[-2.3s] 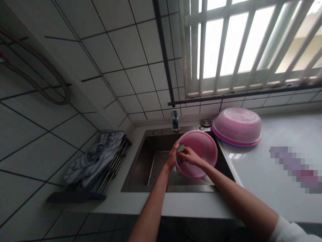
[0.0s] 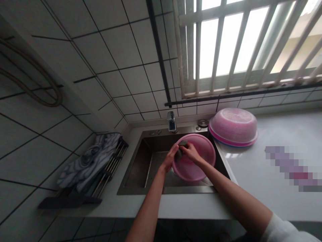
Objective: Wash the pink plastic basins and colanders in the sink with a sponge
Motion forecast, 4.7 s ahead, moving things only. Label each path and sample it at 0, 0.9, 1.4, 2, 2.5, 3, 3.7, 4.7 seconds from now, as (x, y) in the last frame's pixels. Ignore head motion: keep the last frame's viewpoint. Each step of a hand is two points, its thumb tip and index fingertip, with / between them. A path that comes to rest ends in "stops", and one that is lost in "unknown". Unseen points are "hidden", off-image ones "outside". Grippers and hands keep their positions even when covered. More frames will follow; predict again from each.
green scouring sponge: (180, 150) (180, 151) (177, 153) (178, 155) (178, 154) (177, 156) (177, 160) (180, 150)
right hand: (179, 147)/(179, 149) (179, 148)/(179, 150) (176, 153)/(176, 154) (176, 152)/(177, 154) (176, 151)/(177, 153) (175, 154)/(176, 155) (175, 157)/(175, 157) (178, 151)/(178, 151)

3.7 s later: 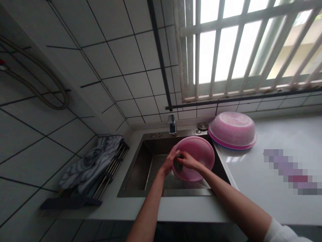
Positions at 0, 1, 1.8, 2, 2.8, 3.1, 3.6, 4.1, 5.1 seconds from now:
green scouring sponge: (178, 162) (180, 152) (180, 152) (176, 161) (177, 161) (177, 162) (181, 153) (178, 158) (181, 153)
right hand: (176, 159)/(176, 159) (178, 153)/(178, 154) (178, 153)/(178, 154) (175, 160)/(177, 162) (176, 156)/(178, 158) (176, 157)/(177, 158) (179, 151)/(179, 152) (176, 156)/(177, 157) (181, 150)/(180, 150)

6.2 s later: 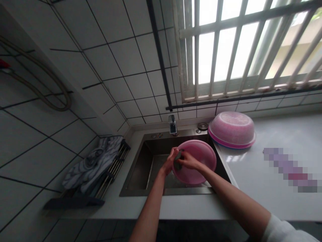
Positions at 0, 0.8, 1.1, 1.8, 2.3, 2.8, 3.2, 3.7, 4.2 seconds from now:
green scouring sponge: (178, 161) (177, 162) (180, 154) (179, 155) (180, 155) (177, 160) (177, 159) (178, 158) (179, 156)
right hand: (176, 161)/(177, 162) (175, 163)/(176, 164) (179, 153)/(180, 154) (180, 151)/(180, 152) (179, 152)/(180, 153) (175, 159)/(177, 160) (176, 157)/(178, 158) (178, 155)/(179, 157) (179, 152)/(180, 153)

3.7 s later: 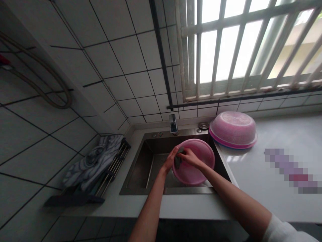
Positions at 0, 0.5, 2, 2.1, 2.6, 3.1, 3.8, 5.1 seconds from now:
right hand: (178, 155)/(179, 156) (180, 151)/(181, 153) (181, 148)/(182, 150) (179, 152)/(180, 153) (176, 157)/(176, 158) (176, 156)/(176, 157) (179, 152)/(180, 153) (177, 156)/(177, 157)

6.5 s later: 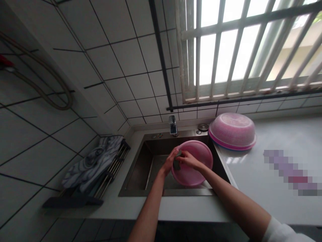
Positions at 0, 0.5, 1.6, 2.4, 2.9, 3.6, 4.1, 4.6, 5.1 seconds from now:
right hand: (176, 158)/(177, 159) (179, 153)/(179, 154) (176, 158)/(177, 160) (176, 159)/(176, 160) (179, 152)/(179, 152) (176, 157)/(177, 158) (179, 153)/(178, 152) (178, 154)/(178, 154) (175, 158)/(177, 160)

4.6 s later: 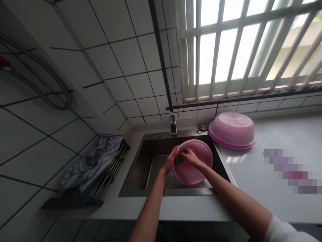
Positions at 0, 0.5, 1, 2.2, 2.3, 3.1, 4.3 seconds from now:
pink plastic basin: (192, 162) (192, 163) (192, 164) (186, 157) (186, 157) (193, 160) (192, 159)
green scouring sponge: (179, 158) (177, 160) (177, 165) (184, 154) (184, 156) (179, 163) (176, 156)
left hand: (178, 150)/(182, 146) (177, 149)/(181, 146) (180, 151)/(183, 147) (174, 146)/(175, 144) (173, 146)/(174, 144) (176, 148)/(180, 146) (175, 148)/(179, 145)
right hand: (178, 153)/(178, 153) (176, 158)/(177, 159) (177, 154)/(178, 159) (181, 153)/(184, 154) (182, 157)/(185, 157) (176, 153)/(178, 155) (175, 158)/(176, 161)

